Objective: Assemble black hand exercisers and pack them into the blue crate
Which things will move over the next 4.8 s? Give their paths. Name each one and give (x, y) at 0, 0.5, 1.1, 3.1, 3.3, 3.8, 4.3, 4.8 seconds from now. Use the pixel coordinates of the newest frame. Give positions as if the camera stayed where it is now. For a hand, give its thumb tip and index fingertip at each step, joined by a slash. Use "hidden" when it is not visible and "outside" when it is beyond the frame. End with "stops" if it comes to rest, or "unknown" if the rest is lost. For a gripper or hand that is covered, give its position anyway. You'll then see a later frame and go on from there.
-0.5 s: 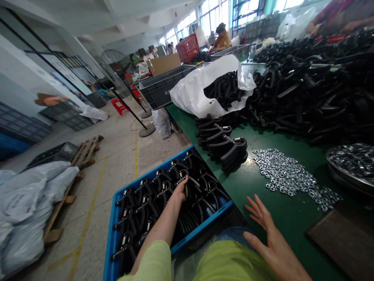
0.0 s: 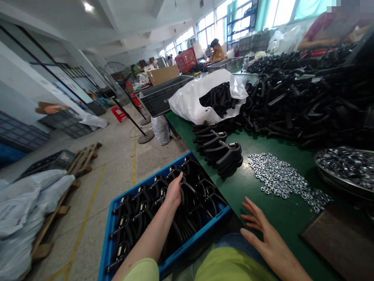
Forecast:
stack of black hand exercisers: (230, 158) (230, 159) (227, 162) (272, 210) (272, 214) (275, 218) (192, 179) (196, 178)
left hand: (183, 173)/(186, 175) (232, 176)/(232, 170) (206, 162)/(208, 163) (275, 255)/(285, 224) (280, 261)/(294, 239) (274, 253)/(296, 240) (191, 183)/(194, 181) (198, 170)/(203, 174)
right hand: (244, 225)/(246, 199) (250, 176)/(251, 170) (241, 161)/(240, 158) (266, 237)/(308, 209) (276, 247)/(307, 214) (272, 238)/(308, 215) (252, 227)/(265, 199) (258, 220)/(271, 198)

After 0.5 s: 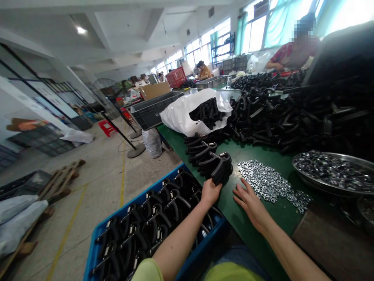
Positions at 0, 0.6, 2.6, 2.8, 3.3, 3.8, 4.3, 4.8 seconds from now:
stack of black hand exercisers: (221, 169) (218, 172) (262, 215) (262, 219) (266, 223) (186, 192) (189, 190) (191, 190)
left hand: (224, 185)/(223, 179) (198, 173)/(200, 174) (268, 261)/(275, 228) (273, 267)/(284, 242) (269, 261)/(286, 243) (185, 196)/(187, 193) (192, 182)/(197, 186) (192, 182)/(198, 186)
right hand: (239, 183)/(241, 178) (230, 170)/(230, 167) (258, 243)/(291, 210) (268, 252)/(291, 215) (264, 244)/(293, 216) (245, 235)/(255, 205) (251, 227)/(260, 203) (251, 225)/(261, 203)

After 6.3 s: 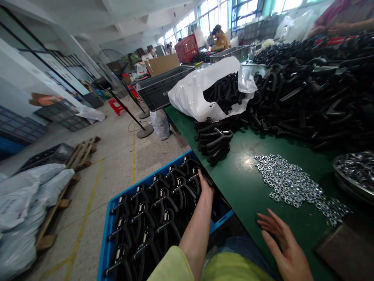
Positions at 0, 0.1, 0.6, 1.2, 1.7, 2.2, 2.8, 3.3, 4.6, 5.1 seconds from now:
stack of black hand exercisers: (218, 144) (218, 144) (218, 144) (227, 155) (256, 188) (262, 191) (280, 226) (284, 234) (187, 209) (187, 213)
left hand: (200, 169)/(212, 167) (200, 165)/(212, 165) (208, 170)/(202, 165) (230, 173)/(228, 169) (248, 211)/(244, 218) (253, 181)/(259, 191) outside/(298, 263) (287, 272)/(301, 249) (196, 210)/(201, 211) (197, 191)/(196, 180)
right hand: (265, 232)/(268, 212) (264, 232)/(267, 212) (261, 227)/(260, 212) (260, 201)/(256, 191) (277, 183)/(274, 173) (277, 187)/(280, 172) (273, 252)/(316, 222) unknown

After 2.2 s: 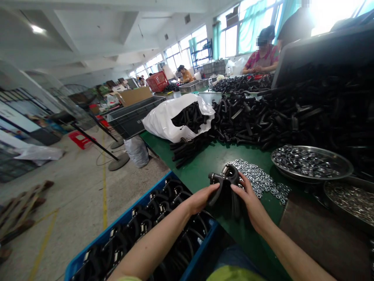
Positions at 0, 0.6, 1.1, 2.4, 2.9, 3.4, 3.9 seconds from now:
stack of black hand exercisers: (226, 190) (244, 216) (252, 220) (174, 237) (174, 240) (174, 233) (174, 233)
left hand: (221, 184)/(228, 192) (257, 264)/(262, 242) (257, 254)/(263, 229) (182, 231)/(188, 232) (180, 210)/(178, 200) (190, 216)/(190, 206) (169, 149)/(172, 151)
right hand: (235, 183)/(238, 171) (245, 241)/(267, 203) unknown

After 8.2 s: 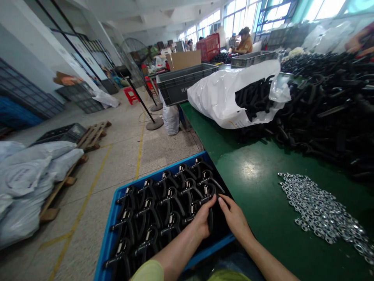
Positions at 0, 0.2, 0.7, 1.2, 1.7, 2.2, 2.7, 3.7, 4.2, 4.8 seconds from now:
stack of black hand exercisers: (212, 199) (216, 201) (219, 205) (218, 204) (218, 216) stops
left hand: (217, 196)/(226, 206) (221, 200)/(227, 207) (226, 203)/(232, 210) (219, 200)/(214, 188) (221, 190)/(222, 182) (234, 204)/(236, 203) (234, 204)/(236, 204) (228, 195)/(229, 193) (230, 199)/(229, 197) (227, 191)/(227, 186)
right hand: (222, 200)/(218, 195) (225, 207)/(222, 198) (229, 210)/(228, 200) (219, 218)/(225, 199) (221, 231)/(221, 200) (221, 214)/(230, 203) (219, 213)/(227, 205) (224, 207)/(227, 202) unknown

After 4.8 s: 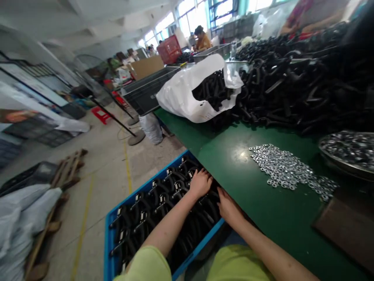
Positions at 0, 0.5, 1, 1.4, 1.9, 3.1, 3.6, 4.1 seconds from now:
blue plastic crate: (163, 212) (163, 212) (163, 212) (163, 212) (163, 212) (170, 226) stops
left hand: (212, 178)/(212, 174) (202, 169)/(200, 164) (201, 166)/(198, 161) (215, 188)/(214, 185) (226, 196)/(229, 194) (114, 245)/(116, 240) outside outside
right hand: (220, 203)/(217, 189) (220, 206)/(222, 192) (223, 206)/(225, 192) (224, 205)/(222, 195) (225, 208)/(226, 197) (230, 207)/(236, 193) (229, 207)/(238, 192) (228, 213)/(232, 195)

